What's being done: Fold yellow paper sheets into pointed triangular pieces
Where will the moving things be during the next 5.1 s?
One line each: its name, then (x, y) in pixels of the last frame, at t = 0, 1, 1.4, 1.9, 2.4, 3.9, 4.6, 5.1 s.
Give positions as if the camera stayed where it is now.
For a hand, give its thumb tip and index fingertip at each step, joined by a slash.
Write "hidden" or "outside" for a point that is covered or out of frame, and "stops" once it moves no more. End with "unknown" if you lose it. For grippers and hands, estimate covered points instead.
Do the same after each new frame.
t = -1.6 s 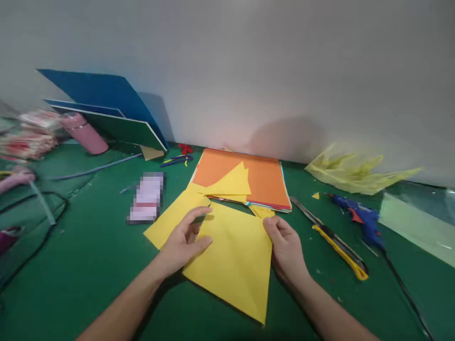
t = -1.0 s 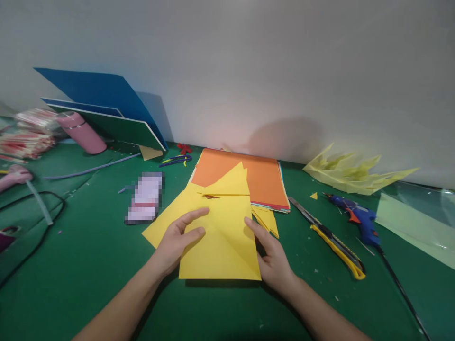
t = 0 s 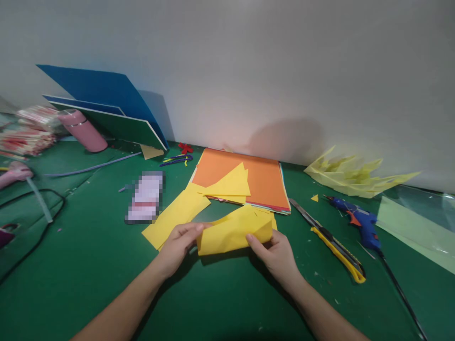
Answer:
yellow square paper sheet: (233, 233) (232, 237) (230, 253) (231, 249) (227, 251) (223, 258) stops
left hand: (207, 225)/(214, 232) (232, 252)/(232, 238) (227, 242)/(215, 222) (226, 245)/(209, 225) (218, 242)/(222, 239) (214, 247)/(218, 238) (214, 251)/(220, 241) (217, 255)/(219, 238)
right hand: (247, 234)/(244, 237) (231, 250)/(226, 250) (234, 246)/(226, 241) (231, 243)/(227, 241) (232, 241)/(236, 226) (225, 254)/(214, 238) stops

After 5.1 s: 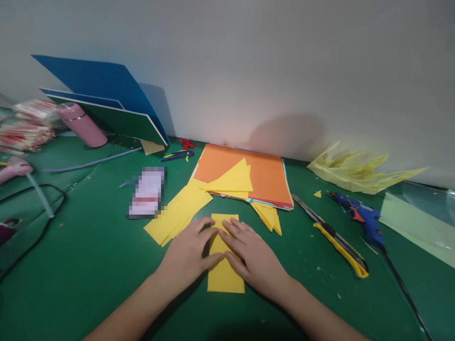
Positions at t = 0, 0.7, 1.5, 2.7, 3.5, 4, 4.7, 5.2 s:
left hand: (219, 249)/(221, 233) (220, 277)/(222, 228) (206, 277)/(218, 227) (213, 279)/(220, 230) (220, 286)/(220, 229) (223, 283)/(224, 226) (219, 285)/(223, 227) (217, 284)/(222, 228)
right hand: (226, 252)/(216, 232) (225, 253)/(216, 231) (220, 266)/(217, 231) (220, 267)/(218, 233) (226, 255)/(227, 229) (234, 269)/(230, 220) (232, 305)/(230, 244) (238, 244)/(234, 252)

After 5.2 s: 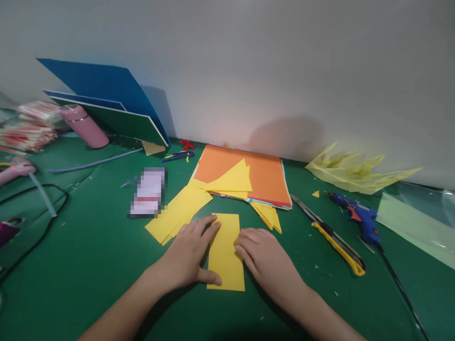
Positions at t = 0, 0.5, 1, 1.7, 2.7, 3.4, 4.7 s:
yellow square paper sheet: (226, 251) (225, 251) (228, 254) (221, 239) (216, 238) (220, 248) (233, 250)
left hand: (217, 283)/(222, 228) (218, 281)/(223, 227) (220, 286)/(222, 219) (218, 226)/(208, 231) (213, 221)/(201, 195) (218, 228)/(221, 222) (227, 238)/(218, 239)
right hand: (237, 243)/(233, 251) (229, 245)/(228, 216) (239, 233)/(234, 211) (228, 241)/(226, 240) (238, 247)/(220, 247) (234, 237)/(243, 251) (236, 235)/(239, 237)

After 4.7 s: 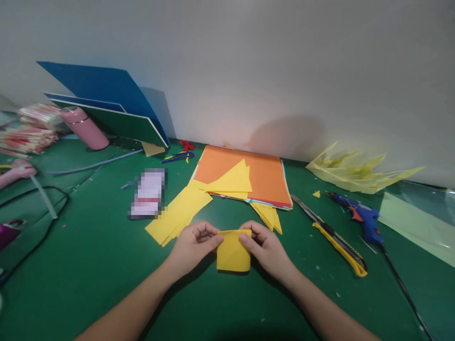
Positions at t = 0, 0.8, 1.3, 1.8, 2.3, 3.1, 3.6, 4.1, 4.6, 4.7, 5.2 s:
yellow square paper sheet: (233, 251) (227, 251) (221, 259) (225, 242) (228, 244) (229, 243) (226, 239) (226, 236) stops
left hand: (227, 239)/(218, 240) (223, 235)/(210, 238) (227, 236)/(215, 237) (221, 227)/(208, 231) (223, 230)/(211, 235) (224, 230)/(212, 235) (219, 225)/(207, 231) (216, 223)/(204, 230) (219, 226)/(210, 217) (220, 226)/(211, 211) (214, 219)/(212, 216)
right hand: (237, 236)/(239, 238) (242, 244)/(242, 234) (235, 262)/(248, 257) (242, 240)/(240, 232) (243, 232)/(248, 238) (243, 227)/(247, 237) (237, 231)/(247, 245) (234, 236)/(247, 258) (233, 238)/(246, 255) (231, 241)/(236, 232) (228, 247)/(231, 221)

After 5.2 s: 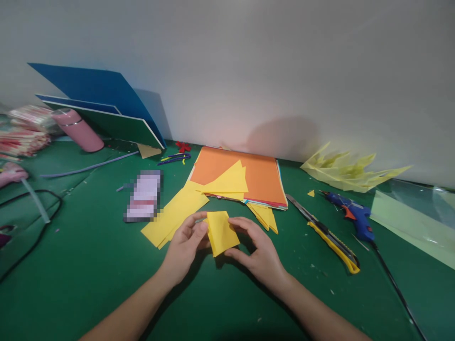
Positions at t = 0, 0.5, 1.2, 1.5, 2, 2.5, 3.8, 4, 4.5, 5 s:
yellow square paper sheet: (222, 234) (227, 233) (240, 242) (237, 257) (247, 277) (225, 263) (223, 270) stops
left hand: (209, 220)/(208, 217) (219, 234)/(209, 222) (215, 247)/(215, 218) (229, 261)/(231, 238) (230, 268)/(228, 226) (206, 231)/(214, 232) (226, 266)/(223, 230) (226, 266)/(222, 235) (225, 266)/(225, 233) (227, 268)/(227, 231)
right hand: (224, 249)/(227, 222) (236, 255)/(232, 223) (247, 224)/(242, 222) (241, 235)/(236, 233) (248, 238)/(246, 257) (241, 230)/(244, 232) (232, 250)/(222, 254) (232, 252)/(221, 257) (230, 253)/(222, 261) (231, 257)/(221, 261)

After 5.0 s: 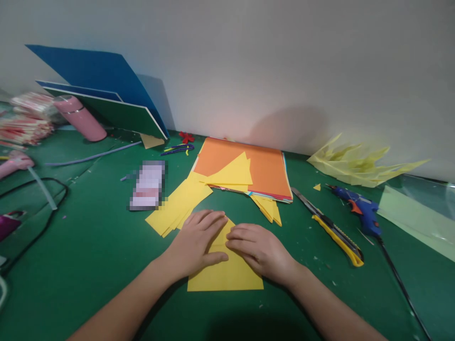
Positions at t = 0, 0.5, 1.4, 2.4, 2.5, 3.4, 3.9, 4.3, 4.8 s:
left hand: (229, 257)/(229, 222) (229, 256)/(228, 223) (228, 258)/(227, 222) (227, 258)/(225, 232) (228, 258)/(226, 233) (224, 236)/(224, 236) (224, 237)/(224, 235) (225, 236)/(223, 236) (224, 236)/(221, 232)
right hand: (234, 246)/(224, 250) (236, 246)/(223, 249) (237, 248)/(222, 247) (235, 248)/(222, 248) (235, 248)/(222, 248) (234, 230)/(224, 221) (241, 229)/(227, 226) (251, 232)/(261, 253) (251, 234)/(259, 253)

